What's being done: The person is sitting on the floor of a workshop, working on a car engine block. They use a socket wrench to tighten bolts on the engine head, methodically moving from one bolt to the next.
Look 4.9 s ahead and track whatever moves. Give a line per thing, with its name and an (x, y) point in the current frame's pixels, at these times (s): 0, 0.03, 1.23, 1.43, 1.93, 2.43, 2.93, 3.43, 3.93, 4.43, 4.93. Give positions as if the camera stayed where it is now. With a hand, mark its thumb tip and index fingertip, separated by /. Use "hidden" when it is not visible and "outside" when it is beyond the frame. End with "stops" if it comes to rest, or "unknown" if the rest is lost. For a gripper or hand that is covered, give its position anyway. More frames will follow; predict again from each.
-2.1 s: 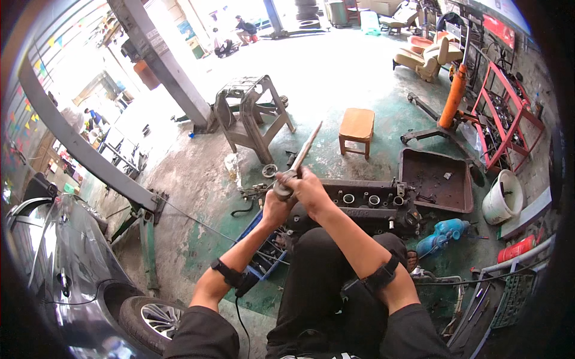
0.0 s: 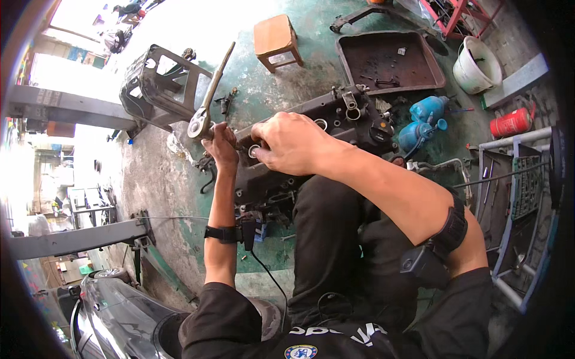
long-handled ratchet socket wrench with extension: (210, 93) (210, 94) (205, 86) (205, 88) (251, 86) (222, 177) (211, 188) (178, 165) (173, 120) (204, 85) (244, 80)
left hand: (221, 122)/(222, 135) (222, 122)/(223, 135) (221, 123)/(225, 124) (223, 119)/(227, 119) (212, 116)/(219, 115) (208, 166)/(223, 163) (222, 237)/(222, 223) (155, 204)/(161, 197) (159, 108)/(167, 107) (214, 81)/(208, 67) (238, 89)/(246, 77)
right hand: (258, 151)/(264, 137) (257, 150)/(263, 137) (204, 132)/(186, 119) (198, 130)/(186, 111) (213, 117)/(211, 100) (199, 144)/(206, 140) (195, 148)/(191, 118) (192, 141)/(200, 143) (190, 136)/(189, 133) (202, 128)/(206, 126) (268, 74)/(264, 62)

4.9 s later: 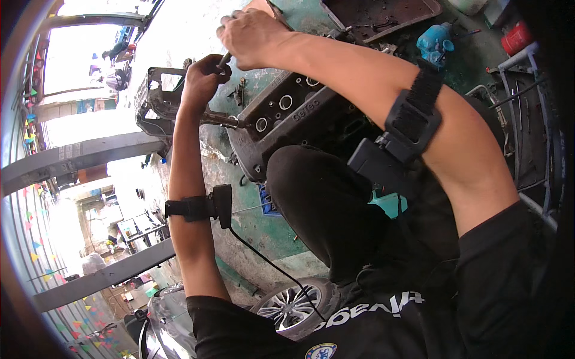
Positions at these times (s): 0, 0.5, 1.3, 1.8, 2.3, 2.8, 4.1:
long-handled ratchet socket wrench with extension: (223, 63) (211, 104) (193, 154) (200, 115) (189, 96) (190, 96) (224, 155)
left hand: (223, 73)/(227, 61) (193, 100)/(202, 90) (200, 127)/(194, 117) (196, 122)/(192, 103) (192, 96)/(179, 88) (198, 108)/(190, 96) (193, 103)/(194, 116)
right hand: (239, 49)/(233, 41) (251, 104)/(247, 96) (229, 94)/(236, 94) (222, 111)/(207, 104) (210, 113)/(212, 109) (236, 101)/(235, 98) (221, 143)/(226, 147)

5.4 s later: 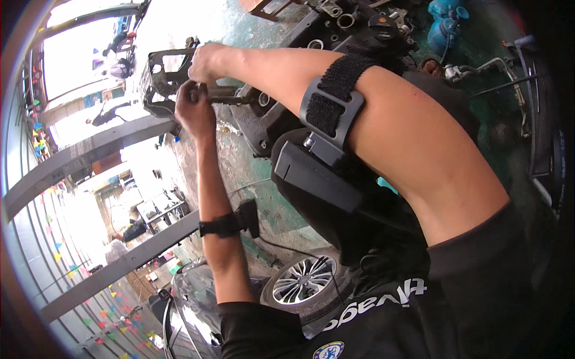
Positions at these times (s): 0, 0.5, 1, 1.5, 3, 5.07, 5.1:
long-handled ratchet socket wrench with extension: (198, 88) (197, 75) (182, 90) (219, 45) (215, 133) (207, 58) (213, 57)
left hand: (202, 84)/(197, 82) (214, 81)/(212, 75) (218, 95)/(218, 90) (209, 88)/(198, 86) (208, 97)/(206, 103) (213, 80)/(210, 73) (215, 79)/(212, 71)
right hand: (203, 76)/(206, 77) (192, 75)/(195, 82) (191, 94)/(191, 102) (208, 70)/(214, 77) (230, 150)/(234, 149) (243, 60)/(226, 40) (243, 58)/(225, 36)

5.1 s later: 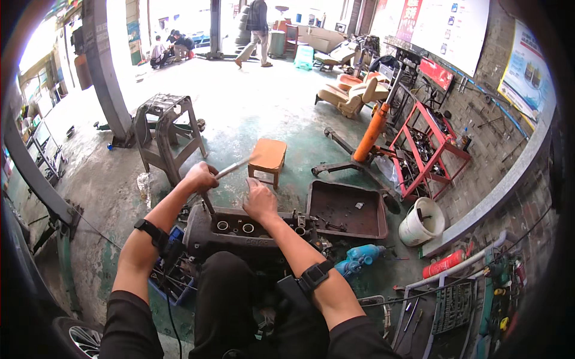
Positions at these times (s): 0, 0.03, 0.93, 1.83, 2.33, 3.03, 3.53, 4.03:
long-handled ratchet socket wrench with extension: (226, 171) (229, 175) (194, 218) (190, 177) (195, 177) (213, 169) (240, 185) (245, 195)
left hand: (215, 184)/(216, 178) (216, 185)/(218, 178) (214, 188)/(203, 181) (209, 189)/(215, 180) (215, 197)/(222, 185) (212, 196)/(218, 192) (209, 191)/(216, 178) (215, 192)/(224, 181)
right hand: (242, 198)/(248, 180) (244, 198)/(250, 178) (198, 231)/(201, 231) (211, 188)/(213, 183) (208, 171)/(204, 179) (219, 158)/(213, 164) (237, 182)/(229, 187) (263, 209)/(268, 200)

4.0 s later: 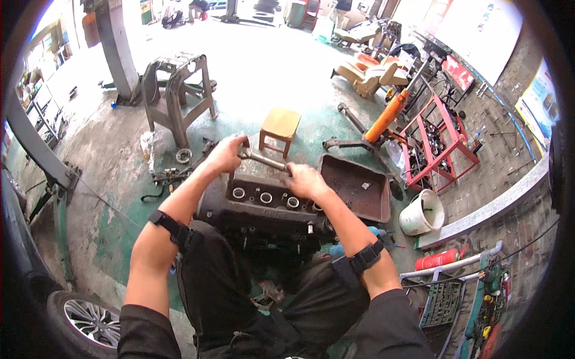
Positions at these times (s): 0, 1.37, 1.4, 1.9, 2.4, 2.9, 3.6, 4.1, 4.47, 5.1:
long-handled ratchet socket wrench with extension: (268, 162) (219, 187) (216, 187) (194, 149) (221, 138) (226, 138) (230, 179) (197, 171) (191, 152) (227, 141)
left hand: (235, 156)/(245, 145) (218, 216)/(220, 212) (214, 215)/(216, 211) (169, 156)/(171, 155) (227, 147)/(218, 135) (230, 150)/(223, 141) (224, 157)/(225, 157) (196, 192)/(194, 183) (180, 157)/(177, 142) (234, 158)/(234, 150)
right hand: (285, 179)/(290, 170) (230, 157)/(227, 145) (230, 157)/(227, 146) (216, 151)/(230, 143) (226, 134)/(232, 138) (230, 135)/(221, 120) (226, 160)/(226, 156) (216, 151)/(209, 138) (206, 155)/(209, 143) (235, 120)/(235, 116)

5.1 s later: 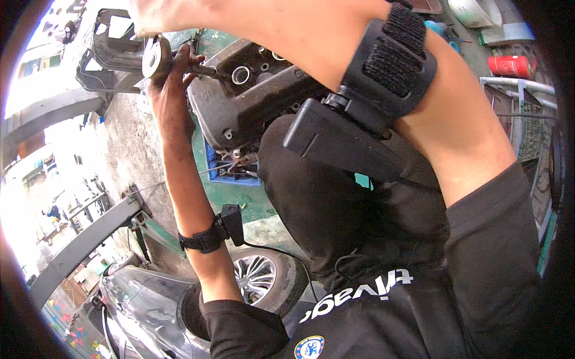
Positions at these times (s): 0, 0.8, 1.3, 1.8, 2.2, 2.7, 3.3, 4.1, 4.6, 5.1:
long-handled ratchet socket wrench with extension: (160, 47) (220, 31) (159, 120) (136, 101) (159, 65) (155, 62) (161, 62) (162, 50) (166, 44) (169, 44)
left hand: (185, 53)/(181, 43) (188, 65)/(188, 62) (171, 137)/(170, 119) (130, 125)/(115, 118) (199, 62)/(194, 57) (200, 59)/(195, 53) (202, 60)/(201, 52) (202, 63)/(199, 53) (202, 65)/(203, 55) (204, 68)/(205, 54)
right hand: (142, 18)/(142, 14) (168, 62)/(171, 57) (150, 75)/(145, 61) (135, 100)/(134, 73) (159, 62)/(137, 50) (245, 52)/(187, 36) (215, 61)/(201, 29) (155, 77)/(167, 40) (143, 75)/(171, 38) (154, 67)/(176, 38)

